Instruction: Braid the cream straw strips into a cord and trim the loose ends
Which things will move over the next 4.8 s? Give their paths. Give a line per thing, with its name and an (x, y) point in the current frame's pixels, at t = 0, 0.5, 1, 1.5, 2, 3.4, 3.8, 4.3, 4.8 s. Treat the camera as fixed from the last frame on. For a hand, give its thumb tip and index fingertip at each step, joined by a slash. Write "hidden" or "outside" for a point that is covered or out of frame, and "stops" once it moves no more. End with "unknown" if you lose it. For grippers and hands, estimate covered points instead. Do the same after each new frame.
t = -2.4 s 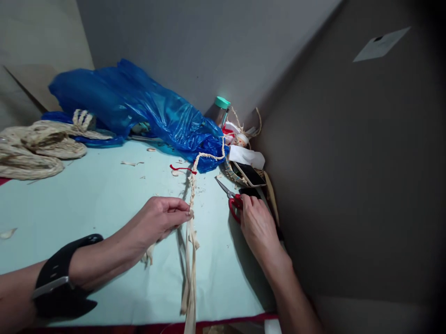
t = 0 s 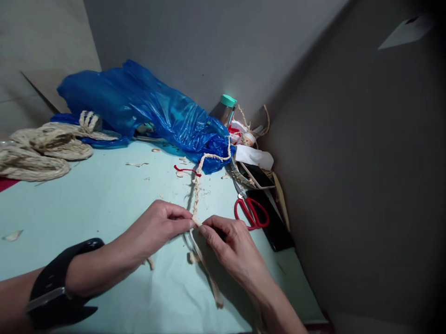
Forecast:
wide cream straw strip: (282, 199) (282, 199) (282, 199) (282, 199) (282, 199) (282, 199) (282, 199) (282, 199) (278, 175)
left hand: (198, 224)/(196, 232) (203, 221)/(201, 238) (200, 226)/(195, 233) (183, 231)/(181, 233) (182, 261)/(185, 275) (200, 233)/(184, 234) (198, 230)/(181, 235) (198, 228)/(181, 232) (198, 228)/(180, 231)
right hand: (201, 226)/(205, 246) (200, 242)/(191, 250) (195, 222)/(188, 230) (190, 224)/(188, 248) (193, 226)/(178, 234) (194, 234)/(189, 243) (191, 236)/(188, 247) (223, 217)/(223, 227) (265, 183)/(272, 178)

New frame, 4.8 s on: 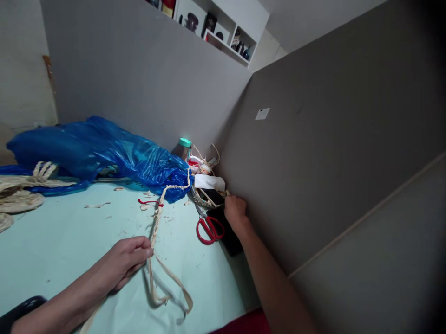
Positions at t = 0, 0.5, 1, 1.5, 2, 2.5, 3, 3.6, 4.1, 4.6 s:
wide cream straw strip: (228, 194) (197, 223) (165, 269) (169, 272) (170, 267) (174, 260) (169, 267) (159, 254) (176, 231) (229, 189)
thin cream straw strip: hidden hidden hidden hidden hidden hidden hidden hidden (176, 256) (172, 272)
left hand: (161, 249)/(144, 258) (159, 247)/(150, 250) (159, 250)/(157, 250) (160, 248)/(154, 260) (161, 246)/(150, 261) (159, 249)/(151, 260) (159, 251)/(153, 259) (156, 253)/(157, 254) (158, 253)/(155, 258) (160, 248)/(156, 250)
right hand: (220, 202)/(225, 198) (195, 203)/(194, 209) (161, 244)/(167, 258) (163, 250)/(169, 263) (159, 252)/(163, 258) (162, 244)/(165, 252) (158, 252)/(161, 256) (156, 257)/(164, 257) (180, 224)/(182, 228) (233, 198)/(229, 191)

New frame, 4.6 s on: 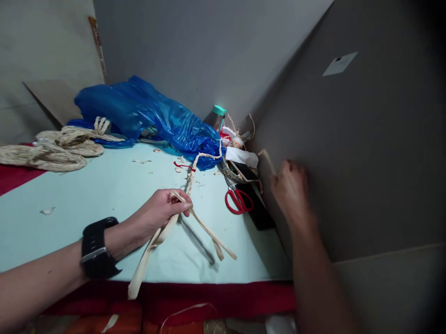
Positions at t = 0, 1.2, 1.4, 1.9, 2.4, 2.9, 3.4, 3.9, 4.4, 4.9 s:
wide cream straw strip: (269, 164) (259, 184) stops
thin cream straw strip: (206, 228) (199, 208) (192, 210) (206, 200) (199, 206) (200, 203) (197, 206) (198, 203) hidden hidden
left hand: (195, 205)/(191, 207) (191, 205)/(192, 201) (188, 208)/(192, 198) (195, 204)/(198, 199) (192, 205)/(200, 196) (192, 203)/(196, 199) (194, 204)/(197, 200) (194, 205)/(192, 202) (195, 207)/(192, 210) (193, 207)/(190, 210)
right hand: (273, 174)/(269, 166) (205, 213)/(203, 226) (204, 221)/(195, 223) (209, 209)/(202, 205) (207, 213)/(198, 215) (202, 204)/(204, 220) (199, 209)/(195, 217) (204, 207)/(204, 216) (195, 208)/(198, 223) (183, 219)/(188, 220)

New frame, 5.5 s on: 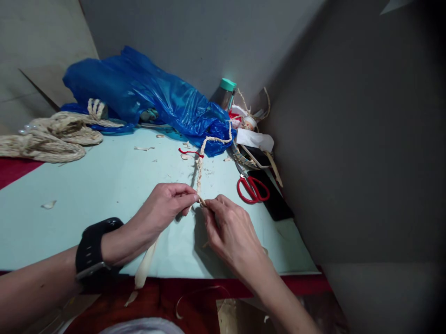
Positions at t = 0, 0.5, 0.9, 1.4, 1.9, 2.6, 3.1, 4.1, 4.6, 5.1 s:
left hand: (199, 199)/(200, 205) (203, 199)/(202, 205) (203, 194)/(203, 198) (199, 199)/(197, 192) (192, 210)/(190, 226) (207, 197)/(205, 202) (201, 204)/(201, 211) (203, 202)/(205, 210) (203, 205)/(204, 208) (203, 205)/(205, 202)
right hand: (209, 212)/(203, 216) (202, 230)/(191, 212) (207, 199)/(204, 193) (197, 197)/(201, 215) (201, 198)/(200, 220) (201, 200)/(202, 213) (202, 205)/(202, 220) (195, 225)/(195, 228) (202, 201)/(197, 201) (210, 199)/(211, 207)

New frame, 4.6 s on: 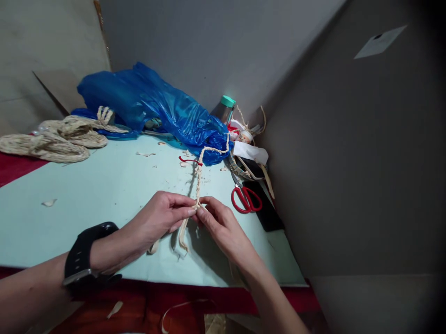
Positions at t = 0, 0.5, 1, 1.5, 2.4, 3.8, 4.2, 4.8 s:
wide cream straw strip: (268, 182) (268, 182) (268, 177) (278, 170) (206, 266) hidden (298, 178) (298, 178)
thin cream straw strip: hidden hidden hidden hidden hidden (176, 279) (169, 271) (185, 268)
right hand: (198, 208)/(193, 207) (205, 206)/(206, 214) (261, 194)/(258, 192) (277, 187)/(270, 192) (212, 225)/(200, 221) unknown

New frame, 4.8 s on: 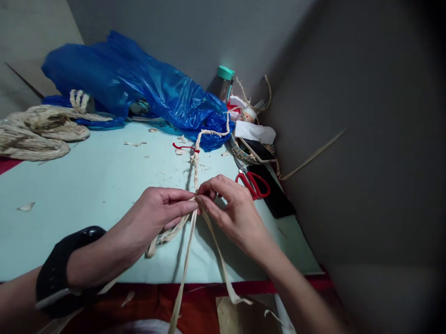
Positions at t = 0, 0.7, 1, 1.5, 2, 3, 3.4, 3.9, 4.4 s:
thin cream straw strip: (185, 269) (158, 263) (157, 264) (172, 270) (158, 262) (175, 281) hidden hidden hidden
left hand: (202, 207)/(202, 203) (201, 210)/(203, 203) (198, 209)/(201, 207) (199, 201)/(199, 204) (196, 201)/(193, 198) (181, 207)/(179, 218) (185, 236)/(197, 232) (204, 198)/(198, 180) (203, 203)/(200, 202)
right hand: (200, 197)/(199, 202) (203, 203)/(199, 210) (197, 206)/(193, 216) (204, 212)/(193, 207) (187, 198)/(190, 213) (186, 201)/(177, 215) (190, 201)/(182, 207) (194, 197)/(190, 218) (200, 208)/(191, 203)

